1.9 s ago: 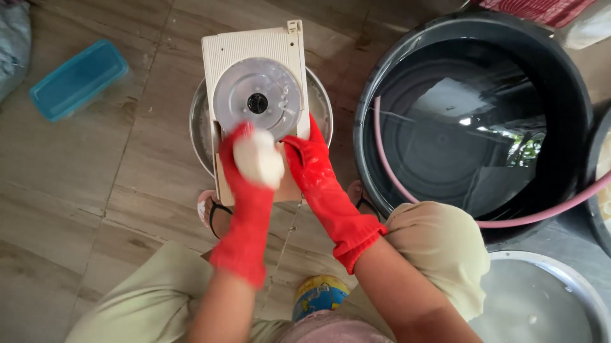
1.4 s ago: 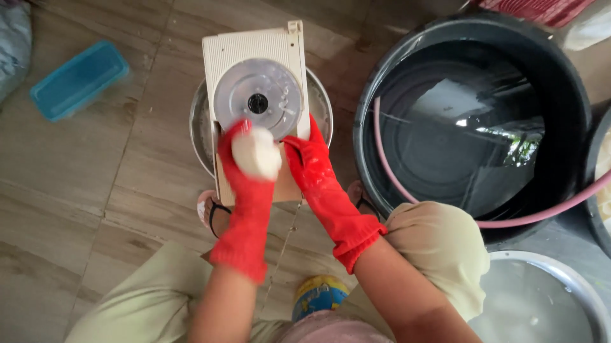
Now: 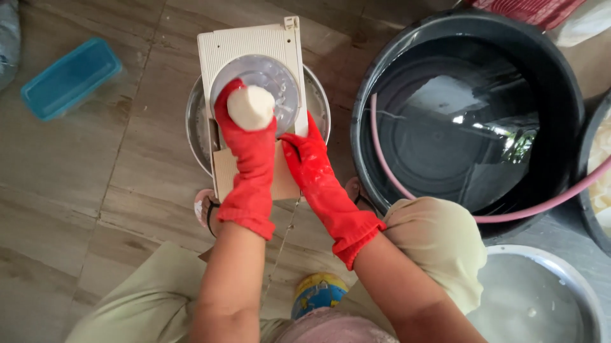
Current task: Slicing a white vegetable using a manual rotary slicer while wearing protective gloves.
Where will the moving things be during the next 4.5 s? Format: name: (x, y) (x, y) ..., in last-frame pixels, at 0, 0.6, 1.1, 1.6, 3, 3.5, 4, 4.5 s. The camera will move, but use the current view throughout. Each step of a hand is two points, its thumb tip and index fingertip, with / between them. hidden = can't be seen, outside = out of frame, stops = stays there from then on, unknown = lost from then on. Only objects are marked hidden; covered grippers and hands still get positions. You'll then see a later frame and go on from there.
peeled white root vegetable: (251, 108) (256, 125) (255, 119) (255, 117) (259, 128) (259, 133) (260, 142) (261, 148)
left hand: (272, 109)/(238, 86) (256, 115)/(241, 100) (273, 117)/(242, 95) (276, 119)/(241, 95) (259, 124)/(243, 106) (245, 124)/(244, 110) (240, 130)/(243, 115) (280, 139)/(251, 124)
right hand: (279, 137)/(299, 106) (282, 136)/(300, 107) (287, 147)/(285, 131) (282, 134)/(305, 107) (284, 147)/(282, 134) (280, 134)/(298, 106) (280, 134)/(294, 107) (285, 146)/(281, 134)

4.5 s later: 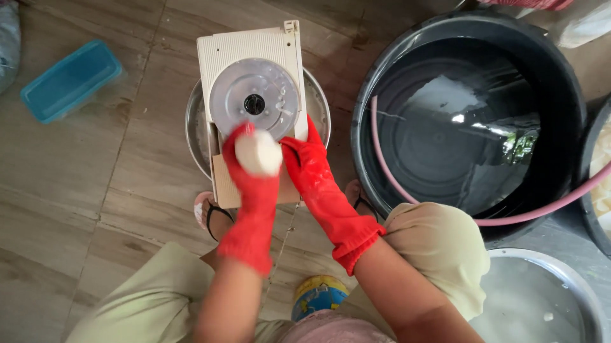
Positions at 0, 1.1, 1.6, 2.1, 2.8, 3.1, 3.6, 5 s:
peeled white root vegetable: (259, 153) (256, 127) (218, 132) (243, 175) (252, 176) (260, 173) (253, 166) (247, 143)
left hand: (277, 145)/(249, 130) (273, 121)/(248, 107) (226, 119)/(196, 112) (254, 192)/(218, 175) (277, 206)/(238, 183) (268, 208)/(258, 172) (262, 202)/(249, 166) (257, 177)/(241, 144)
right hand: (282, 152)/(278, 139) (282, 149)/(281, 128) (282, 143)/(285, 131) (275, 157)/(276, 138) (287, 147)/(288, 130) (287, 140)/(282, 130) (283, 144)/(279, 132) (280, 133)/(309, 108)

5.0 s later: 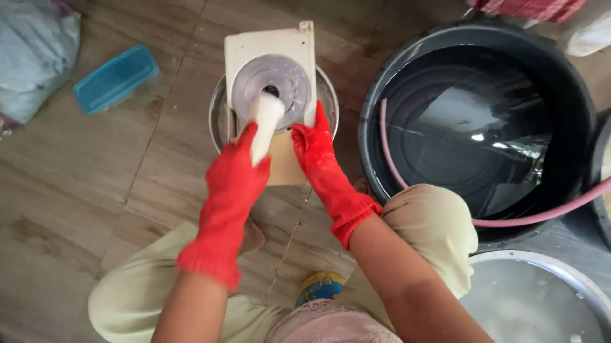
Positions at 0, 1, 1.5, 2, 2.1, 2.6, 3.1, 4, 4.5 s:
peeled white root vegetable: (263, 125) (265, 128) (265, 127) (257, 123) (255, 141) (248, 140) (243, 133) (258, 139) (255, 138)
left hand: (269, 156)/(257, 126) (271, 157)/(259, 128) (269, 158)/(259, 126) (257, 143)/(244, 118) (243, 152)/(244, 129) (229, 147)/(235, 138) (272, 131)/(240, 111) (299, 133)/(250, 124) (288, 131)/(238, 124)
right hand: (294, 123)/(322, 104) (292, 126)/(319, 109) (296, 136)/(291, 122) (292, 132)/(289, 124) (300, 132)/(297, 121) (265, 158)/(275, 111) (282, 146)/(286, 123) (299, 135)/(294, 121) (300, 138)/(296, 121)

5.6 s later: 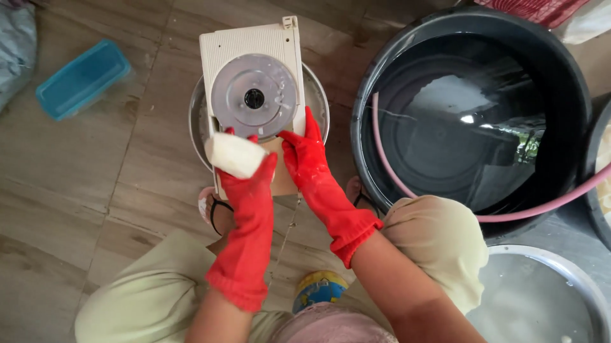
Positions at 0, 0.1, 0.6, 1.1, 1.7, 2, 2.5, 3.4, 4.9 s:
peeled white root vegetable: (238, 156) (234, 124) (239, 126) (239, 139) (234, 108) (245, 160) (243, 158) (237, 118) (231, 112)
left hand: (279, 150)/(233, 134) (272, 122)/(218, 120) (277, 125)/(223, 125) (273, 128)/(221, 138) (269, 112)/(225, 93) (286, 155)/(244, 136) (285, 157)/(237, 135) (273, 105)/(222, 108) (267, 119)/(223, 92)
right hand: (285, 137)/(303, 108) (278, 141)/(301, 111) (287, 147)/(279, 131) (277, 137)/(301, 113) (284, 149)/(278, 132) (278, 135)/(304, 111) (281, 133)/(305, 109) (288, 148)/(280, 133) (280, 145)/(296, 110)

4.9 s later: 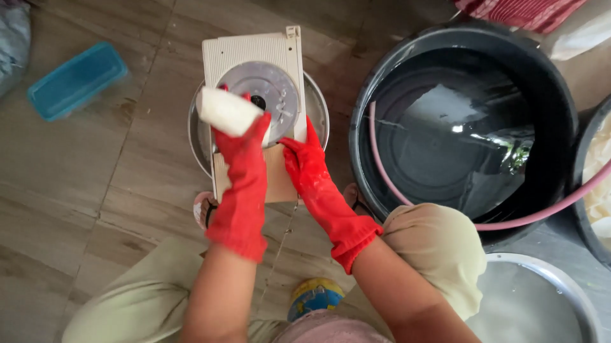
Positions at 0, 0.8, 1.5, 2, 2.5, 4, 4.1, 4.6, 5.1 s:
peeled white root vegetable: (232, 114) (230, 146) (239, 162) (254, 177) (269, 147) (260, 148) (257, 121) (262, 116) (256, 128)
left hand: (268, 122)/(224, 94) (221, 152)/(226, 110) (267, 157)/(228, 134) (278, 178)/(260, 154) (287, 144)/(270, 119) (283, 139)/(254, 122) (281, 116)/(256, 95) (296, 119)/(274, 95) (278, 155)/(258, 103)
right hand: (280, 148)/(296, 113) (283, 149)/(270, 156) (279, 159)/(270, 127) (288, 149)/(289, 133) (282, 135)/(309, 112) (271, 136)/(295, 113) (286, 152)/(278, 131) (278, 143)/(301, 116) (293, 149)/(286, 128)

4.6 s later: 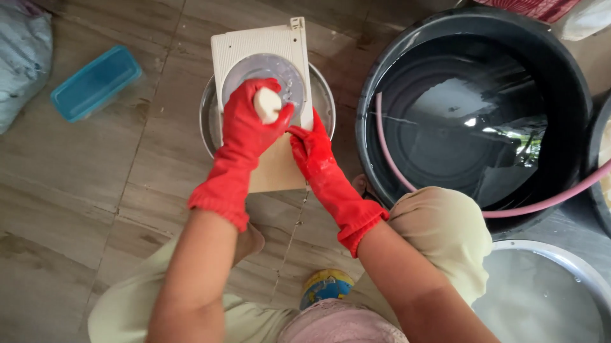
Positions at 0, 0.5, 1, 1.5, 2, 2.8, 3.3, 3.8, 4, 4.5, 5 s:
peeled white root vegetable: (266, 106) (261, 117) (257, 140) (252, 142) (254, 145) (249, 114) (248, 121) (250, 125) (248, 121) stops
left hand: (298, 108)/(277, 85) (283, 142)/(262, 93) (291, 140)/(252, 111) (281, 128)/(250, 114) (285, 135)/(254, 122) (275, 103)/(245, 92) (279, 111)/(247, 98) (276, 114)/(247, 104) (279, 112)/(248, 99) (275, 110)/(243, 97) (277, 107)/(245, 97)
right hand: (283, 135)/(304, 108) (298, 141)/(290, 119) (290, 130)/(310, 106) (291, 134)/(311, 112) (292, 133)/(311, 116) (288, 141)/(307, 118) (292, 135)/(312, 114) (293, 133)/(312, 116) (291, 138)/(310, 117) (291, 143)/(309, 119) (290, 143)/(309, 121)

